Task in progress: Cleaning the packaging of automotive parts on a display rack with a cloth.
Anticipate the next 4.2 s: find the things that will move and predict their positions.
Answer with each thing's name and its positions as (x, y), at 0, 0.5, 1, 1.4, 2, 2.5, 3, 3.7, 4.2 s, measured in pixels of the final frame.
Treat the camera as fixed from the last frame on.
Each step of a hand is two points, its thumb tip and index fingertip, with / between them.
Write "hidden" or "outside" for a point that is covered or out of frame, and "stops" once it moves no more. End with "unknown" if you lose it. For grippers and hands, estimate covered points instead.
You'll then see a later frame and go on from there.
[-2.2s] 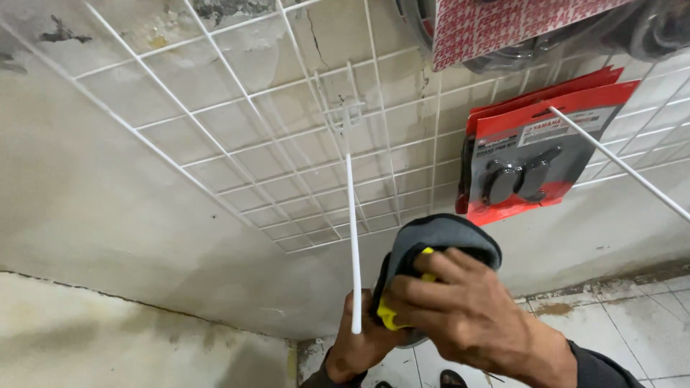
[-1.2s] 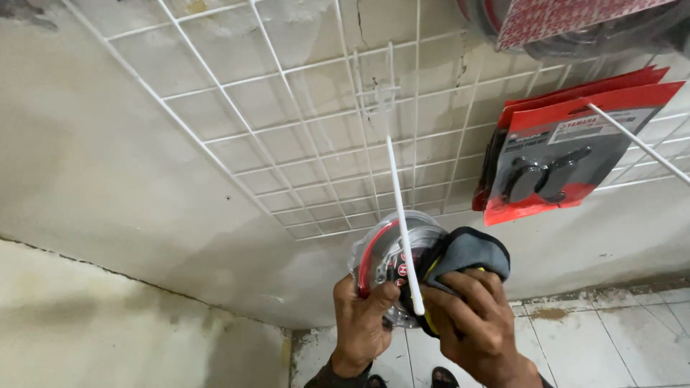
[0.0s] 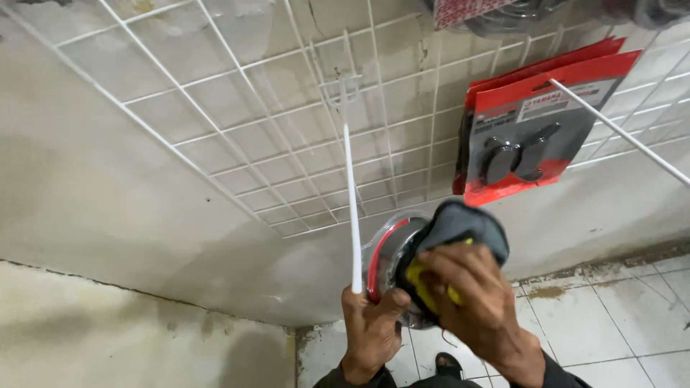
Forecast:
round clear plastic brake shoe package: (408, 269) (410, 273) (405, 256) (402, 272) (411, 279) (408, 283) (405, 279) (394, 260) (403, 239)
yellow and gray cloth: (455, 250) (456, 253) (439, 273) (454, 248) (461, 242) (455, 236) (452, 236) (453, 231) (451, 254)
left hand: (407, 291)/(405, 278) (397, 294)/(405, 280) (385, 281)/(393, 273) (391, 295)/(400, 288) (398, 304)/(400, 290) (405, 310)/(401, 315) (394, 300)/(394, 298) (388, 285)/(395, 270) (388, 283)/(398, 263)
right hand: (425, 281)/(426, 263) (424, 283)/(422, 260) (418, 302)/(406, 282) (434, 272)/(429, 249) (439, 268)/(437, 246) (437, 266)/(432, 247) (424, 270)/(415, 255) (422, 280)/(413, 267) (427, 292)/(418, 283)

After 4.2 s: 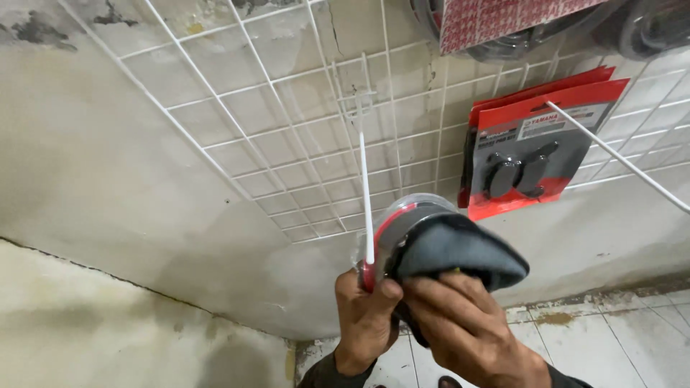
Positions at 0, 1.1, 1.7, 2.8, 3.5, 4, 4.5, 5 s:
round clear plastic brake shoe package: (410, 242) (364, 282) (340, 267) (336, 249) (333, 275) (301, 238) (304, 237) (309, 247)
yellow and gray cloth: (455, 259) (369, 275) (384, 248) (402, 254) (348, 253) (370, 266) (341, 240) (339, 252)
left hand: (393, 282)/(404, 266) (376, 299)/(367, 288) (344, 291)/(341, 295) (274, 316)/(298, 238) (358, 302)/(352, 255) (308, 269)/(298, 231) (303, 282)/(297, 233) (309, 290)/(301, 247)
right hand: (431, 294)/(422, 284) (365, 321)/(338, 288) (388, 230)/(385, 192) (391, 239)/(375, 209) (348, 276)/(322, 248) (359, 252)/(377, 214) (338, 269)/(326, 235) (335, 285)/(348, 264)

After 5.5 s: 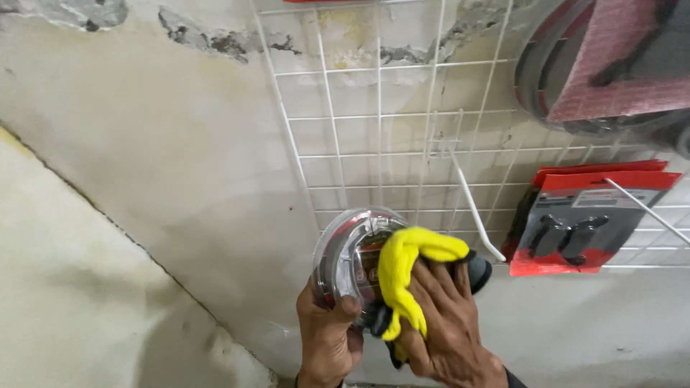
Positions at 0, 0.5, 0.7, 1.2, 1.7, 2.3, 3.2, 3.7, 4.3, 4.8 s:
round clear plastic brake shoe package: (363, 267) (383, 270) (375, 267) (384, 271) (407, 275) (437, 272) (483, 320) (480, 329) (479, 311) (468, 290)
yellow and gray cloth: (418, 275) (427, 278) (411, 292) (413, 287) (439, 273) (474, 305) (537, 305) (541, 309) (547, 321) (518, 318)
left hand: (351, 299)/(355, 259) (386, 301)/(386, 259) (366, 298)/(370, 257) (377, 307)/(382, 268) (400, 294)/(408, 262) (431, 290)/(435, 260) (488, 348)/(491, 312) (487, 360)/(490, 329) (464, 338)/(469, 307) (449, 315)/(457, 288)
right hand: (401, 324)/(395, 275) (416, 319)/(411, 282) (402, 327)/(398, 291) (403, 320)/(397, 285) (413, 317)/(417, 275) (445, 345)/(459, 302) (520, 320)/(533, 302) (518, 320)/(529, 300) (521, 334)/(526, 312) (479, 365)/(486, 324)

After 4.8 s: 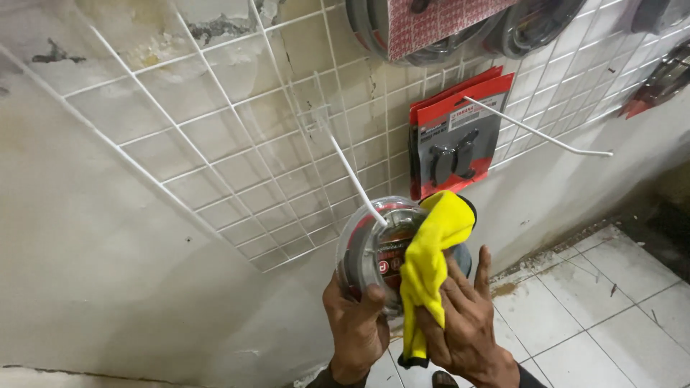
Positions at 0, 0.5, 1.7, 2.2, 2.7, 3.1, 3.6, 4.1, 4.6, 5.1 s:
round clear plastic brake shoe package: (386, 255) (392, 257) (390, 283) (385, 301) (385, 286) (386, 285) (391, 290) (378, 294) (374, 256) (383, 303)
yellow and gray cloth: (434, 259) (436, 271) (440, 248) (415, 256) (424, 265) (431, 262) (432, 269) (401, 263) (411, 322) (397, 258)
left hand: (377, 289)/(378, 256) (381, 289)/(381, 250) (388, 300)/(387, 272) (388, 306)/(387, 289) (393, 305)/(389, 286) (393, 305)/(389, 281) (400, 307)/(395, 290) (403, 311)/(396, 287) (376, 280)/(368, 260) (401, 308)/(396, 287)
right hand: (419, 316)/(412, 276) (415, 318)/(416, 282) (434, 260)/(432, 239) (418, 276)/(402, 260) (415, 269)/(410, 253) (419, 265)/(412, 250) (426, 273)/(420, 256) (408, 297)/(397, 280) (423, 278)/(407, 277) (409, 301)/(388, 279)

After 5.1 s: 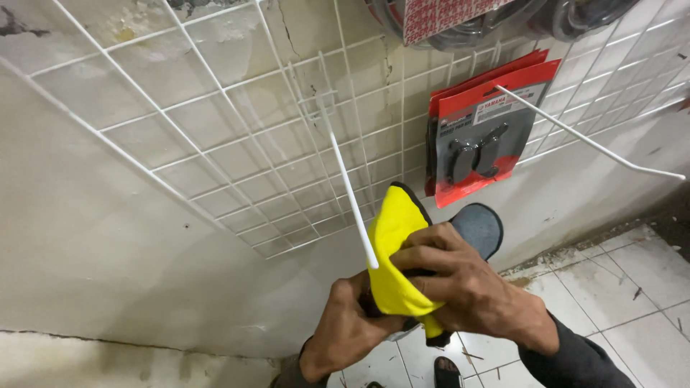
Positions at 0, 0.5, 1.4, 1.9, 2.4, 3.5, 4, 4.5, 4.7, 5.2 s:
round clear plastic brake shoe package: (390, 302) (377, 255) (381, 268) (380, 272) (381, 295) (391, 271) (390, 277) (384, 266) (386, 281) (398, 316)
yellow and gray cloth: (410, 257) (421, 304) (438, 245) (431, 255) (483, 283) (403, 302) (433, 240) (436, 265) (407, 250) (385, 270)
left hand: (409, 310)/(406, 285) (379, 286)/(364, 264) (383, 289)/(388, 252) (376, 291)/(385, 257) (358, 308)/(371, 277) (374, 283)/(391, 270) (375, 283)/(388, 269) (369, 278)/(380, 266) (378, 285)/(391, 276) (394, 318)/(396, 298)
right hand: (418, 303)/(398, 280) (435, 275)/(413, 266) (415, 301)/(413, 260) (427, 295)/(422, 275) (523, 280)/(515, 269) (401, 334)/(400, 306) (415, 283)/(418, 261) (421, 308)/(421, 281) (411, 286)/(405, 262) (406, 302)/(389, 265)

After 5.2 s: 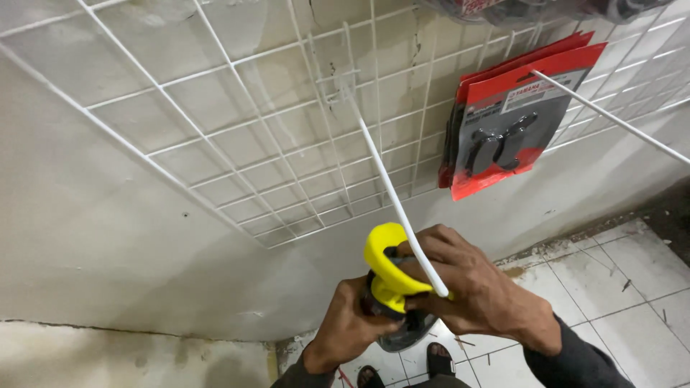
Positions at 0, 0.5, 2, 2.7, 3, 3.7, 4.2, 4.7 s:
round clear plastic brake shoe package: (403, 316) (407, 319) (380, 288) (423, 342) (386, 294) (384, 282) (383, 291) (371, 276)
yellow and gray cloth: (392, 269) (395, 266) (470, 266) (442, 294) (504, 266) (438, 267) (428, 255) (423, 321)
left hand: (399, 318)/(401, 297) (403, 320)/(408, 292) (349, 301)/(360, 270) (405, 341)/(421, 315) (355, 298)/(362, 276) (392, 308)/(386, 300) (383, 309)/(379, 304) (372, 313)/(354, 275)
right hand: (413, 302)/(397, 264) (421, 302)/(399, 281) (482, 247)/(467, 243) (418, 294)/(419, 291) (501, 241)/(488, 245) (427, 261)/(427, 247) (418, 268)/(425, 247) (422, 285)/(407, 277)

